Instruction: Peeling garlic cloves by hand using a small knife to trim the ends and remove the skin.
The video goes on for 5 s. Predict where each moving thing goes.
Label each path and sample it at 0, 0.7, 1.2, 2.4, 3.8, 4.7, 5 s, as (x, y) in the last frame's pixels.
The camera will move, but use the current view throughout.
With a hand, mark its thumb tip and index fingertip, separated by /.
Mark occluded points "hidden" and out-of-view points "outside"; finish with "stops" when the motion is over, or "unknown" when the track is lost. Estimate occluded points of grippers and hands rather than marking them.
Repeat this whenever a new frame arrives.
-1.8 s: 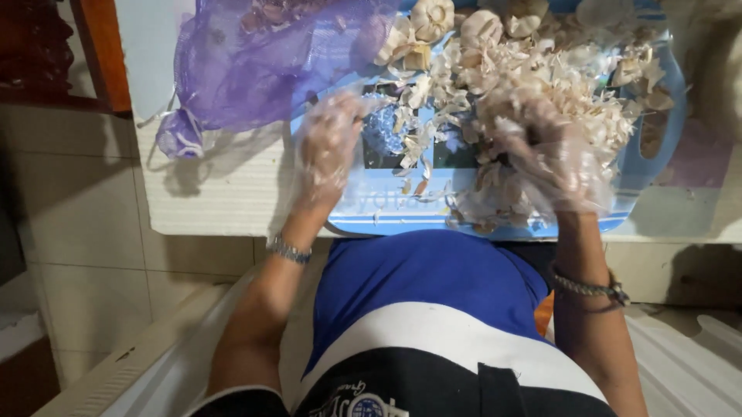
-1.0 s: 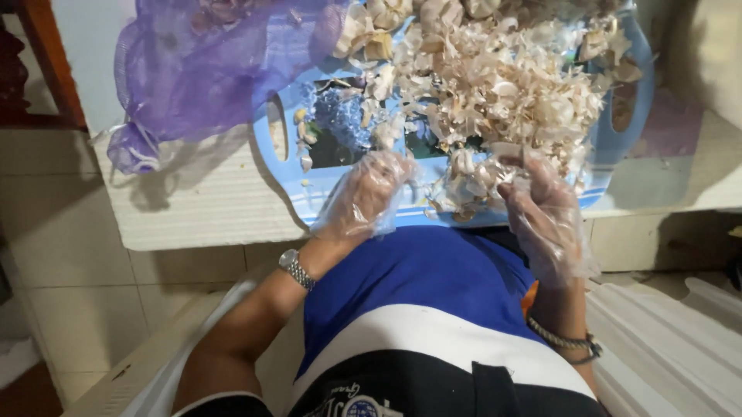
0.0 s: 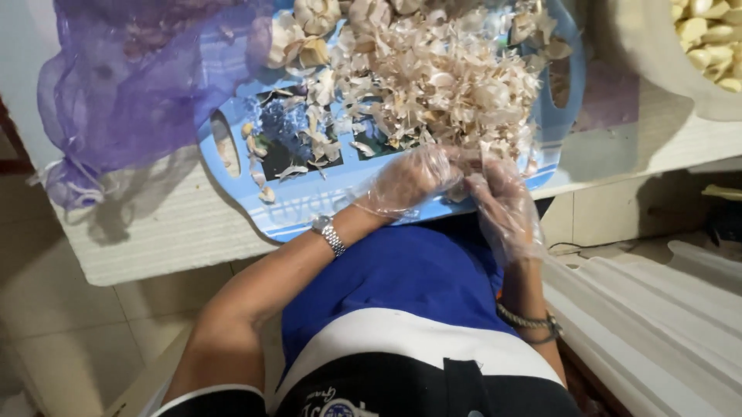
small knife: (482, 160) (517, 148) (529, 146) (534, 129) (427, 157) (446, 155) (449, 153)
small garlic clove: hidden hidden hidden (444, 164) (412, 154) (423, 176) (423, 171)
left hand: (451, 165)/(451, 168) (440, 163)/(452, 156) (441, 152)/(448, 138) (452, 158)/(451, 142) (406, 152)/(412, 138) (428, 173)/(431, 156) (427, 172)/(435, 159)
right hand: (468, 173)/(471, 159) (488, 175)/(484, 156) (513, 173)/(501, 180) (482, 144)/(485, 147) (436, 186)/(426, 150) (451, 179)/(438, 182) (452, 179)/(435, 169)

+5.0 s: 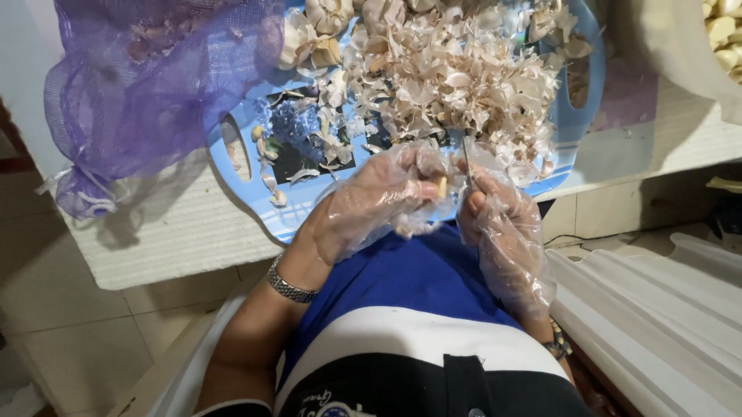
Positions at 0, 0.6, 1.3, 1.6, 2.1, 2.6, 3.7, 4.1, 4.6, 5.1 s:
small knife: (467, 166) (455, 181) (448, 172) (460, 174) (466, 173) (476, 178) (464, 177) (466, 185) (452, 191) (452, 186)
left hand: (446, 188)/(453, 174) (436, 176)/(446, 174) (433, 166)/(440, 162) (435, 160)/(447, 154) (448, 173)/(450, 151) (452, 188)/(453, 166) (448, 184)/(450, 161) (446, 182)/(460, 165) (416, 184)/(426, 160) (426, 201)/(424, 165)
right hand: (470, 193)/(452, 182) (465, 205)/(448, 172) (449, 192)/(443, 217) (465, 196)/(481, 224) (469, 194)/(467, 209) (479, 201)/(460, 185) (470, 206)/(467, 229) (469, 205)/(458, 210) (457, 215)/(440, 166) (464, 210)/(452, 217)

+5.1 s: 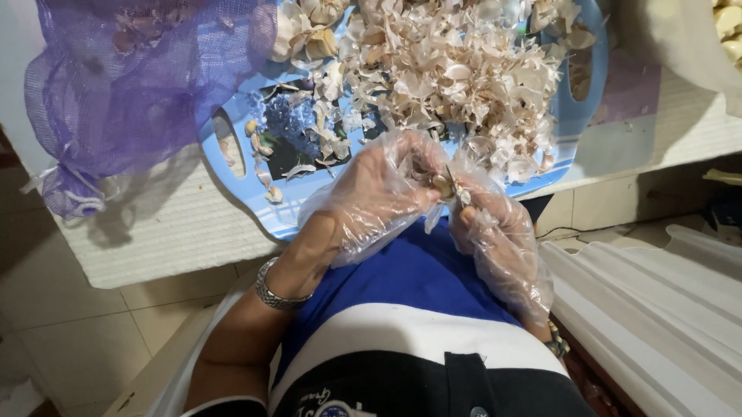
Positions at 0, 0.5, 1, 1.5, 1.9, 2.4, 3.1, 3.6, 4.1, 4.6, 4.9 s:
small knife: (452, 183) (477, 181) (449, 195) (449, 193) (447, 178) (451, 195) (450, 195) (461, 179) (453, 202) stops
left hand: (426, 198)/(424, 161) (438, 200)/(444, 163) (445, 192)/(447, 167) (439, 187)/(433, 171) (447, 188)/(439, 165) (441, 175)/(442, 163) (431, 197)/(434, 185) (444, 206)/(443, 177) (439, 195)/(445, 173) stops
right hand: (465, 208)/(453, 215) (478, 201)/(460, 172) (448, 214)/(432, 179) (444, 205)/(425, 158) (456, 202)/(432, 178) (457, 217)/(444, 176) (457, 216)/(441, 178) (466, 210)/(444, 191) (459, 223)/(439, 171) (465, 235)/(459, 186) (464, 226)/(455, 186)

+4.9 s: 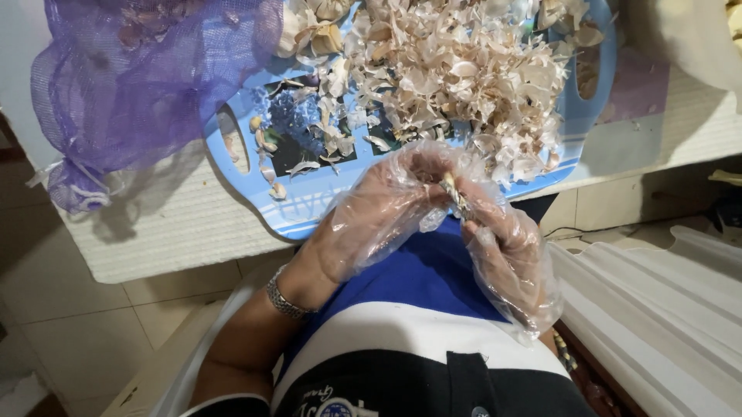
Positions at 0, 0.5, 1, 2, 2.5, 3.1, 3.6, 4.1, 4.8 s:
small knife: (459, 203) (460, 196) (463, 202) (461, 199) (459, 195) (484, 168) (472, 180) (454, 173) hidden
small garlic clove: (448, 182) (447, 179) (449, 178) (448, 179) (445, 177) (441, 177) (438, 175) (386, 174) (388, 120)
left hand: (443, 190)/(454, 171) (440, 194)/(455, 159) (438, 186)/(451, 161) (425, 190)/(458, 163) (379, 208)/(457, 152) (438, 183)/(451, 156) (430, 168)/(437, 158) (319, 170)/(374, 156) (376, 120)/(382, 112)
right hand: (468, 227)/(460, 186) (466, 223)/(463, 190) (474, 228)/(460, 183) (470, 227)/(469, 197) (470, 223)/(463, 195) (484, 198)/(477, 190) (474, 205)/(467, 179) (470, 171)/(454, 161) (479, 167)/(470, 149)

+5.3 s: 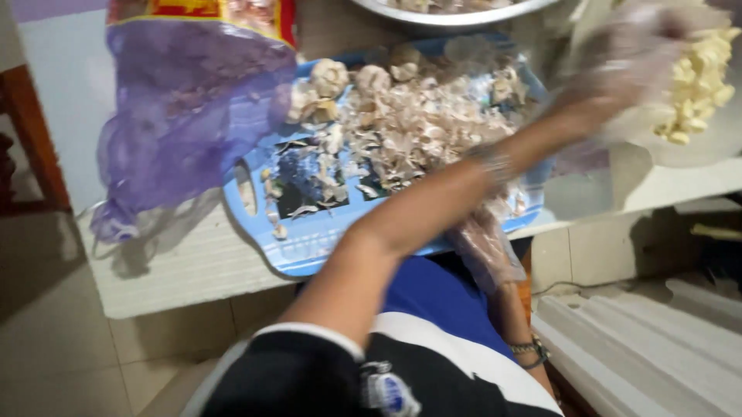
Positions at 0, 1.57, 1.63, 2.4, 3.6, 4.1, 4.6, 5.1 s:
small knife: hidden (491, 158) (493, 156) (438, 141) (493, 135) (506, 138) (493, 147) (494, 141)
pile of garlic skins: (431, 127) (448, 129) (450, 127) (435, 144) (439, 147) (433, 137) (436, 139) (448, 145)
left hand: (662, 60)/(668, 48) (379, 148)/(370, 149) (380, 154)/(368, 150) (364, 163)/(356, 157) (393, 147)/(401, 153) (374, 152)/(395, 125) (334, 130)/(353, 127) (389, 171)/(403, 139)
right hand: (471, 217)/(461, 210) (501, 170)/(452, 162) (504, 168)/(454, 160) (454, 177)/(443, 156) (493, 140)/(470, 148) (511, 149)/(476, 148) (476, 151)/(501, 125) (497, 140)/(494, 127)

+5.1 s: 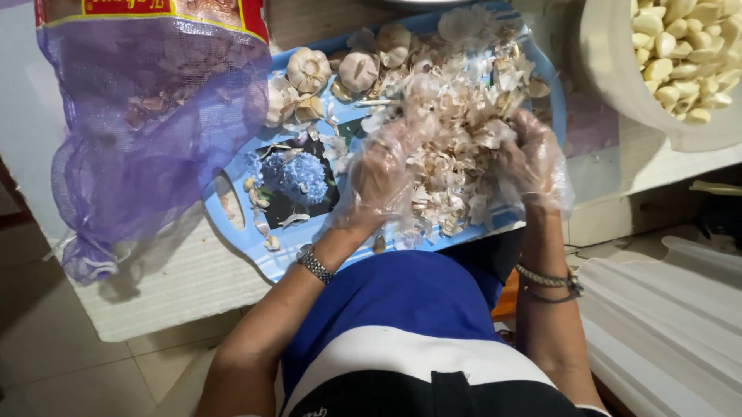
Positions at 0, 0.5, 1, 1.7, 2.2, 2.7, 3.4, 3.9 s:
small knife: (502, 143) (504, 137) (455, 140) (384, 144) (401, 174) (386, 181) (371, 189) (369, 196)
chunk of garlic bulb: (307, 109) (307, 109) (307, 109) (307, 109) (307, 109) (312, 135) (321, 185) (337, 174)
pile of garlic skins: (450, 145) (455, 138) (461, 129) (458, 131) (446, 144) (452, 141) (446, 139) (446, 139)
left hand: (386, 174)/(400, 142) (463, 142)/(458, 134) (473, 141)/(466, 120) (349, 162)/(344, 149) (368, 200)/(335, 146) (338, 164)/(314, 134) (336, 189)/(337, 166) (342, 179)/(347, 162)
right hand: (503, 138)/(500, 124) (478, 157)/(494, 124) (495, 145)/(497, 113) (389, 144)/(373, 132) (402, 158)/(384, 181) (364, 193)/(360, 211) (388, 222)/(380, 227) (380, 222)/(373, 227)

